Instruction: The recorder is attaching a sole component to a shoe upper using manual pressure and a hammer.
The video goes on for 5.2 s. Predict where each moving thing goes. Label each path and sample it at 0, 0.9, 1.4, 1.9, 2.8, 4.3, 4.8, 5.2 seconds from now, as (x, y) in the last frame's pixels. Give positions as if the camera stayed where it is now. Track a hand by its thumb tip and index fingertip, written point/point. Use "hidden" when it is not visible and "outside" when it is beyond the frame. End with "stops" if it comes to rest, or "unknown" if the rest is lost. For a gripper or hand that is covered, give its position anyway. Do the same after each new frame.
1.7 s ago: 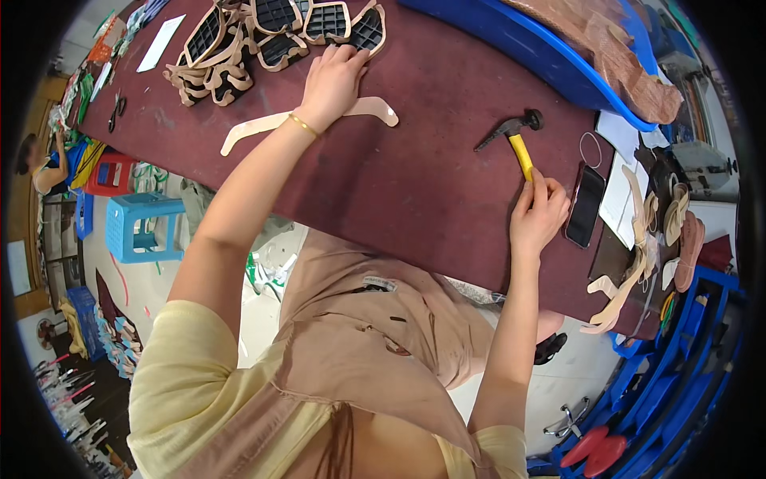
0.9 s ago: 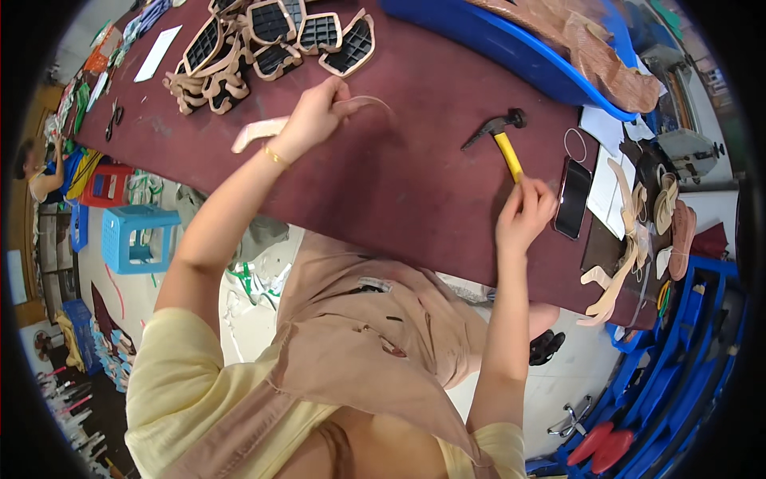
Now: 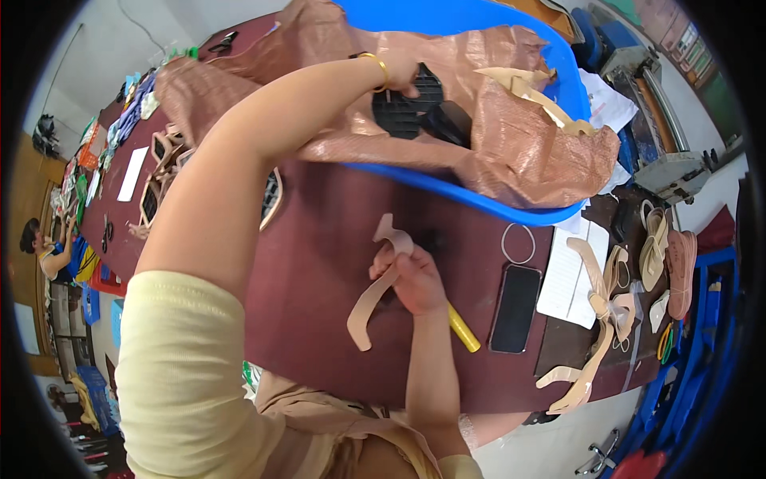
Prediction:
beige leather strip: (390, 271) (393, 322) (411, 174) (439, 282) (409, 200) (320, 390) (333, 395) (329, 415)
black platform sole piece: (401, 105) (347, 89) outside (201, 110) (223, 193) (345, 342) (340, 350) (330, 372)
brown woven sack: (395, 108) (341, 106) (328, 79) (308, 151) (314, 106) (292, 214) stops
left hand: (410, 92)/(410, 83) (314, 91)/(317, 78) outside (151, 124)/(153, 111) (240, 217)/(242, 197) (320, 349)/(333, 318) (317, 361)/(337, 332) (303, 386)/(337, 348)
right hand: (404, 261)/(384, 258) (399, 256)/(400, 209) (424, 169)/(437, 174) (443, 274)/(432, 276) (415, 146)/(421, 139) (349, 396)/(364, 395) (361, 396)/(371, 397) (357, 403)/(364, 399)

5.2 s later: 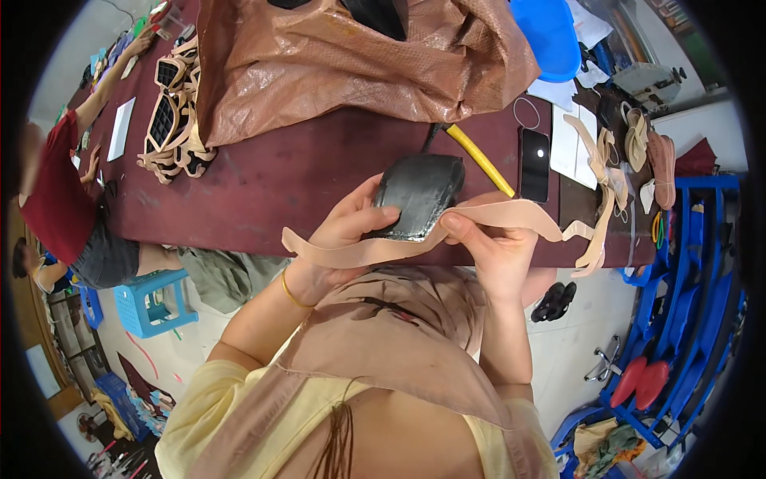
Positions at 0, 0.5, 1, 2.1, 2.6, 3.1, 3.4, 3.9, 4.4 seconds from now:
beige leather strip: (425, 243) (425, 263) (433, 297) (450, 257) (431, 263) (427, 280) (421, 273) (378, 244) (359, 241)
black platform sole piece: (418, 196) (418, 219) (426, 241) (472, 222) (457, 243) (455, 259) (451, 247) (403, 221) (384, 215)
left hand: (398, 211)/(415, 179) (392, 233)/(417, 190) (397, 265)/(416, 196) (411, 182)/(423, 176) (447, 187)/(453, 182) (448, 212)/(455, 211) (431, 204)/(446, 211) (391, 176)/(405, 187) (369, 172)/(384, 182)
right hand: (450, 220)/(456, 214) (468, 213)/(472, 206) (490, 191)/(484, 181) (489, 212)/(486, 193) (466, 236)/(469, 203) (459, 262)/(465, 207) (449, 259)/(469, 199) (457, 395)/(435, 396) (447, 406)/(436, 378)

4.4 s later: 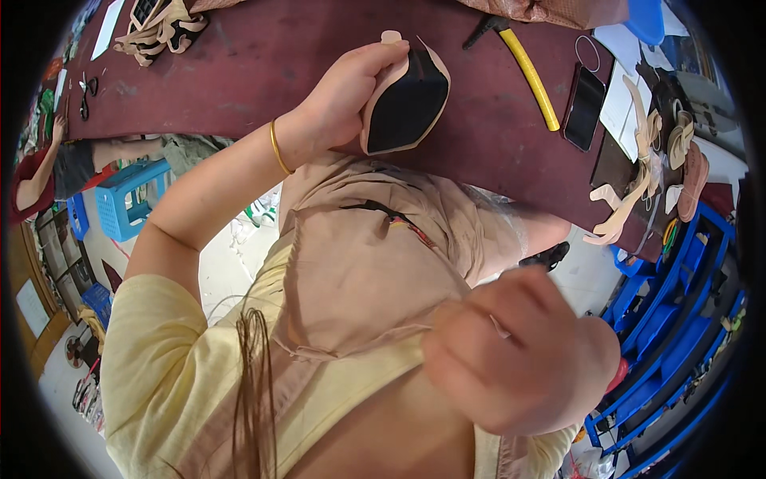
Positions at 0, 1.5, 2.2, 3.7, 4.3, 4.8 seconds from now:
beige leather strip: (367, 129) (330, 104) (266, 148) (462, 114) (502, 204) (481, 170)
black platform sole piece: (407, 103) (368, 72) (298, 115) (482, 139) (507, 147) (474, 179)
left hand: (399, 46)/(415, 64) (360, 8)/(381, 24) (274, 59)/(298, 66) (483, 70)/(499, 92) (537, 66)/(545, 61) (468, 34)/(527, 88)
right hand: (450, 376)/(448, 340) (261, 356)/(214, 343) (428, 450)/(373, 436) (533, 79)/(527, 56) (591, 114)/(558, 89) (572, 207)/(536, 113)

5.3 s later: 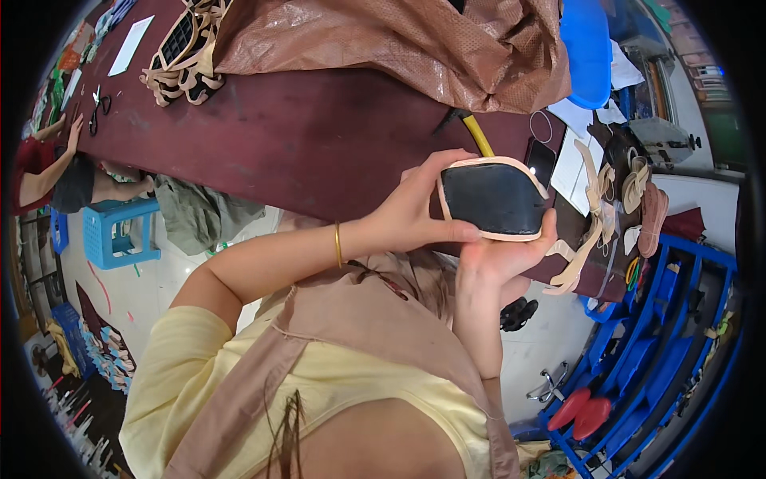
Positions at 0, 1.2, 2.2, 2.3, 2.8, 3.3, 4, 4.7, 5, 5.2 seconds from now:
yellow-handled hammer: (476, 134) (476, 134) (476, 134) (476, 134) (476, 134) (476, 134) (476, 130) (403, 162) (407, 182) (401, 198)
beige leather strip: (445, 198) (432, 99) (455, 106) (455, 111) (439, 135) (446, 162) (382, 141) (365, 131) (371, 129) (370, 126)
black platform sole piece: (493, 199) (444, 165) (462, 161) (460, 167) (438, 193) (427, 214) (376, 171) (376, 164) stops
left hand: (473, 230)/(469, 155) (384, 79)/(470, 118) (425, 212)/(427, 214) (411, 192)/(426, 179) (432, 154)/(445, 142) (432, 168)/(440, 161) (356, 145)/(359, 125) (358, 202)/(355, 193) stops
right hand: (555, 215)/(529, 175) (460, 192)/(438, 174) (462, 179)/(455, 165) (462, 184)/(446, 172) (471, 178)/(447, 167) (458, 174)/(448, 184) (475, 135)/(489, 129) (413, 174)/(411, 169) (419, 199)/(415, 188) (417, 212)/(414, 196)

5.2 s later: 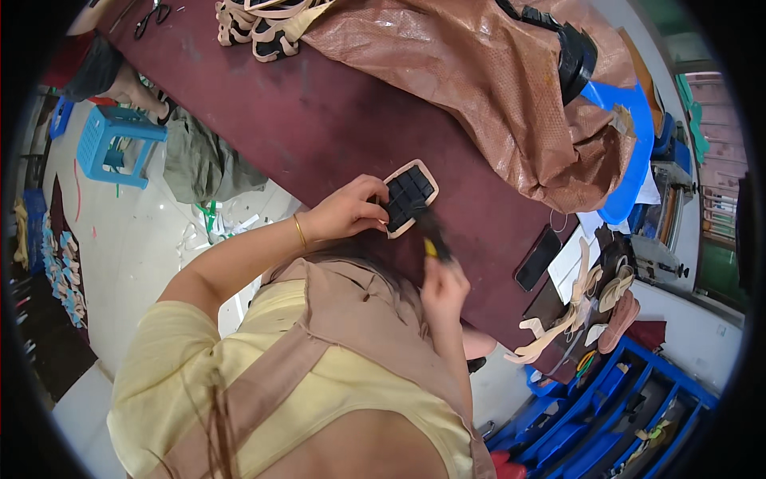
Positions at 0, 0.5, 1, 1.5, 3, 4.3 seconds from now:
yellow-handled hammer: (431, 245) (464, 229) (481, 214) (482, 216) (485, 221) (488, 224)
beige leather strip: (420, 164) (418, 169) outside outside stops
black platform sole piece: (406, 196) (405, 193) outside outside stops
left hand: (381, 231)/(384, 221) (377, 206)/(378, 198) outside (257, 105)/(235, 91) (94, 196)/(105, 153) (154, 188)/(140, 198)
right hand: (435, 261)/(439, 246) (460, 242)/(466, 224) (481, 223)/(494, 212) (480, 225)/(494, 216) (484, 228)/(495, 220) (489, 233)/(499, 225)

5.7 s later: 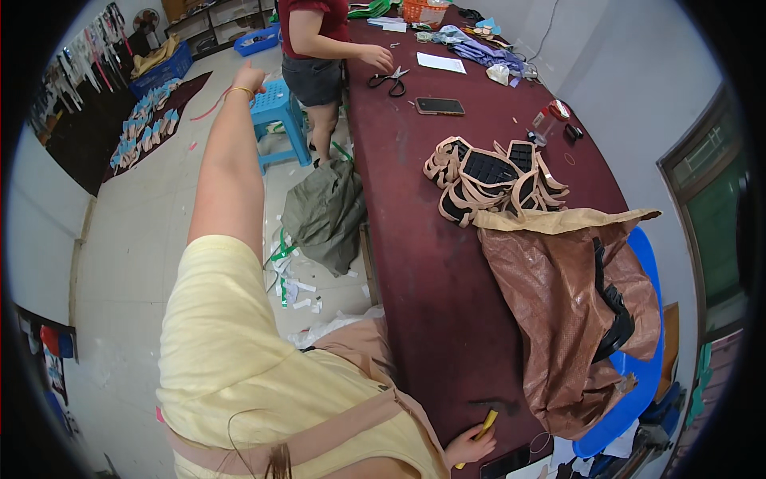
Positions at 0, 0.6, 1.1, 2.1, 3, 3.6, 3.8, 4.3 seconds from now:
beige leather strip: hidden hidden hidden outside outside (484, 424) (477, 444) (482, 446)
left hand: (259, 75)/(245, 61) (342, 121)/(342, 102) (402, 280)/(417, 268) (462, 376)/(484, 371) outside (480, 433)/(485, 428) (480, 446)/(482, 441) (486, 453)/(488, 444)
right hand: (484, 427)/(494, 427) (480, 429)/(490, 430) (481, 422)/(493, 422) outside outside (469, 426)/(477, 432) (470, 445)/(476, 445) (481, 448)/(482, 452)

